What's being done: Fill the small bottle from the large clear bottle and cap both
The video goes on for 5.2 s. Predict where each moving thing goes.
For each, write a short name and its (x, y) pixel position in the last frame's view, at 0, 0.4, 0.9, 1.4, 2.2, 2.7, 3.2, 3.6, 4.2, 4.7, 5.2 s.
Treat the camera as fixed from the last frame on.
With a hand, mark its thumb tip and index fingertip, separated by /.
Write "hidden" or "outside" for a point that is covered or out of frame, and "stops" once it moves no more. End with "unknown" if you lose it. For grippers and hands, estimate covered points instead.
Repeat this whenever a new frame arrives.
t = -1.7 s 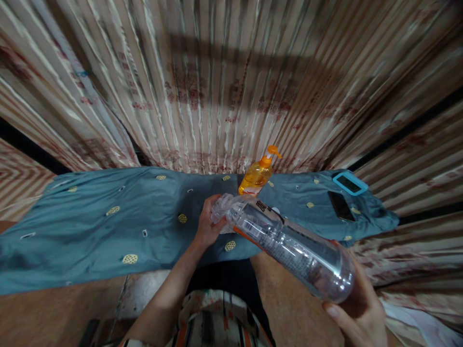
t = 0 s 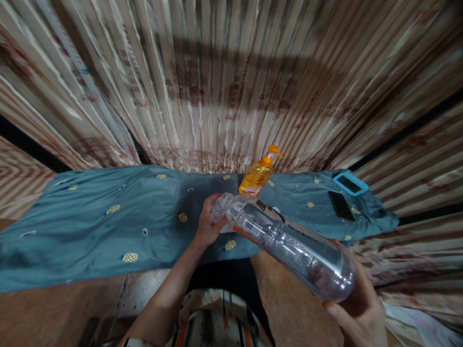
right hand: (318, 290)/(333, 249) (317, 290)/(333, 249) (319, 289)/(334, 249) (321, 289)/(334, 250) (317, 292)/(334, 249) (317, 292)/(336, 249) stops

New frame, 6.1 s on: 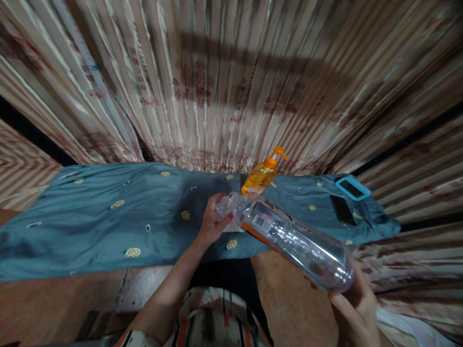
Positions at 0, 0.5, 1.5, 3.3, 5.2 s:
large clear bottle with orange label: (293, 242) (273, 230) (233, 227) (172, 215) (174, 214)
black bottle cap: hidden hidden (259, 222) (258, 219) (228, 196)
left hand: (232, 212)/(224, 197) (233, 213)/(224, 195) (208, 223)/(204, 203) (185, 227)/(165, 212) (240, 212)/(227, 191)
right hand: (325, 282)/(333, 249) (306, 255)/(290, 247) (256, 243)/(241, 246) (249, 221)/(252, 214) (222, 202)/(222, 194)

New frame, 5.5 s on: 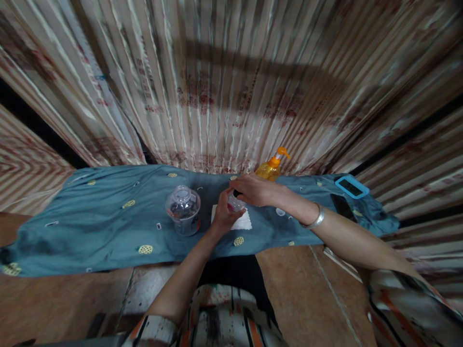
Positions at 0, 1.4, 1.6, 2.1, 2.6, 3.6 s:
right hand: (232, 201)/(231, 193) (231, 199)/(235, 191) (231, 196)/(235, 188) (227, 195)/(230, 189) (231, 211)/(234, 204) unknown

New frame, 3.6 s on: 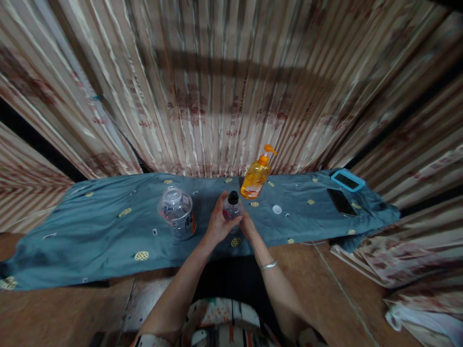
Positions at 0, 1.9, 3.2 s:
small clear bottle with pink label: (231, 210) (228, 211) (257, 194)
black bottle cap: (233, 198) (229, 196) (263, 180)

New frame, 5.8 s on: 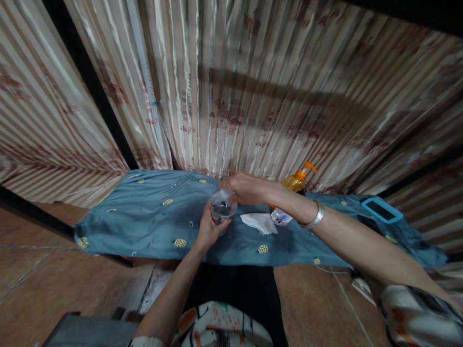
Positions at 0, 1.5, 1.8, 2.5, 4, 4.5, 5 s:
large clear bottle with orange label: (222, 206) (220, 209) (217, 207) (217, 205) (217, 210) (203, 207) (171, 195)
white bottle cap: (224, 193) (222, 191) (219, 192) (219, 187) (217, 188) (198, 184) (168, 176)
white paper tissue: (260, 223) (231, 220) (224, 197) (225, 218) (228, 203) (221, 224) (254, 194)
left hand: (230, 218)/(214, 199) (228, 219)/(211, 201) (227, 220)/(210, 201) (220, 220)/(207, 200) (226, 223)/(215, 205) (218, 219)/(205, 210) (185, 204)/(166, 195)
right hand: (219, 198)/(224, 193) (220, 203)/(220, 198) (221, 193)/(220, 189) (219, 205)/(219, 201) (227, 196)/(224, 190) (211, 217)/(211, 215) (239, 192)/(244, 187)

